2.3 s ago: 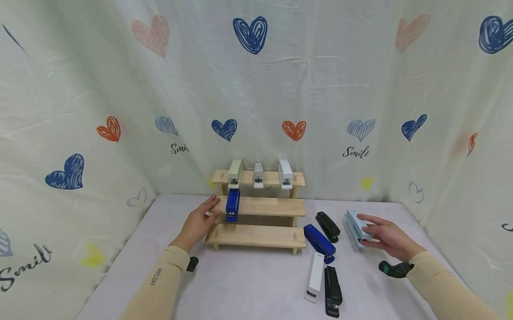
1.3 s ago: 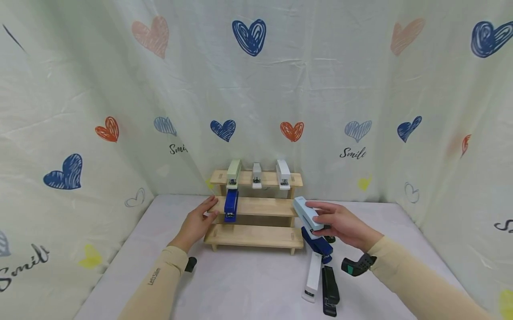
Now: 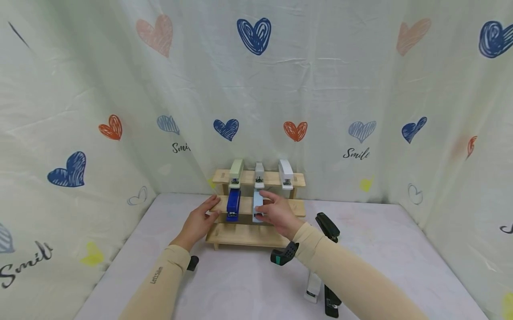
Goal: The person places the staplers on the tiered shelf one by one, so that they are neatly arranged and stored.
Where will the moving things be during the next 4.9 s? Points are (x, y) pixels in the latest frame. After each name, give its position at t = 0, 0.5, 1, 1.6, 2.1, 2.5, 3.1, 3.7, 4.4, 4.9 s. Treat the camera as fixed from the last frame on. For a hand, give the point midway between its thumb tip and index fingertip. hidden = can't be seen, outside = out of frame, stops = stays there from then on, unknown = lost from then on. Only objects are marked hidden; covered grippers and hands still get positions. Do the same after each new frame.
black stapler: (328, 226) (328, 226) (328, 226) (328, 226) (328, 226) (328, 226) (337, 224) (332, 224) (333, 224) (343, 226)
right hand: (255, 202) (254, 201) (255, 201) (259, 202) (303, 205) (337, 216) (330, 224) (327, 226) (329, 225) (343, 226)

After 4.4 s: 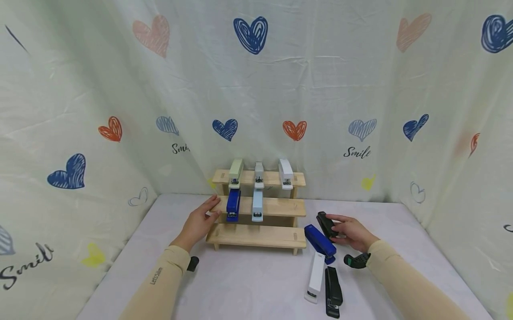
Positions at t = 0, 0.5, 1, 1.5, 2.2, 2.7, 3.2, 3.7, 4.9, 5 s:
black stapler: (327, 225) (339, 227) (338, 218) (310, 212) (289, 207) stops
right hand: (330, 225) (344, 226) (342, 216) (313, 209) (289, 204) (288, 202) (287, 202) (288, 202) (291, 202) (293, 202)

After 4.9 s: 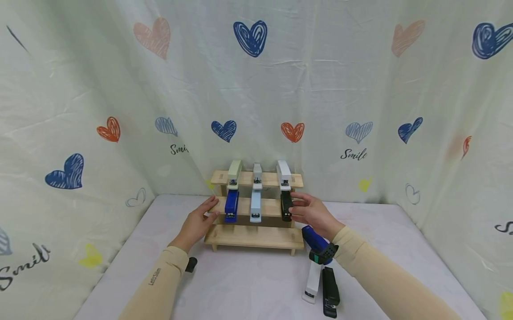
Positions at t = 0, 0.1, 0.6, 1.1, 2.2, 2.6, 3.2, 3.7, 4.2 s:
dark blue stapler: (317, 242) (317, 242) (317, 242) (317, 242) (317, 242) (322, 241) (333, 238) (332, 236) (311, 242)
right hand: (289, 203) (291, 203) (305, 207) (323, 230) (318, 242) (322, 240) (334, 235) (333, 232) (311, 238)

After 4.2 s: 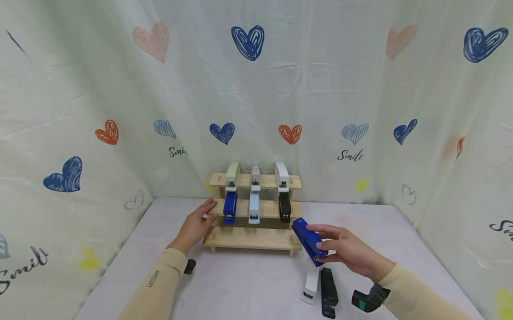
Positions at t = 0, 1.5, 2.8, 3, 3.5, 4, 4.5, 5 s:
dark blue stapler: (309, 242) (233, 242) (227, 237) stops
right hand: (310, 238) (228, 243) (222, 239) (221, 239) (223, 239) (262, 239) (311, 256) (311, 266)

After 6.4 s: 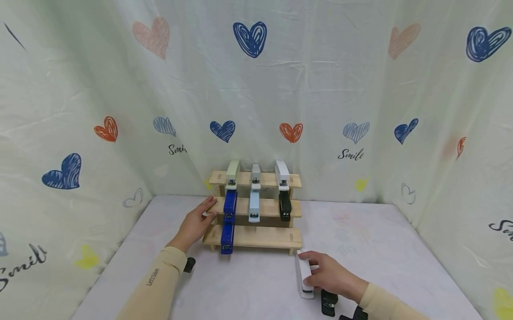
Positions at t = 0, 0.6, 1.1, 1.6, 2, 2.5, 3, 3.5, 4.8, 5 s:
white stapler: (305, 274) (303, 273) (304, 273) (305, 279) (299, 278) (281, 253) (264, 242) (257, 240) (253, 238) (253, 238)
right hand: (299, 274) (297, 274) (298, 271) (301, 276) (298, 275) (280, 250) (260, 240) (253, 238) stops

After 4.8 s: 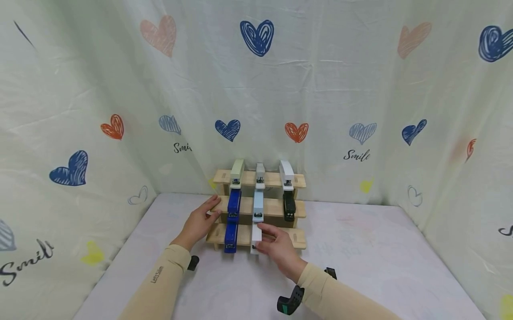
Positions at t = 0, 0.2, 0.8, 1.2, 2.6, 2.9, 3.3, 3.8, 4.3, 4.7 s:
black stapler: (330, 273) (330, 273) (330, 273) hidden (328, 288) (327, 288) (327, 288) (325, 287) (325, 287) (330, 276)
right hand: (254, 237) (254, 237) (255, 237) (266, 240) (325, 282) (323, 282) (323, 283) (323, 286) (324, 285) (329, 274)

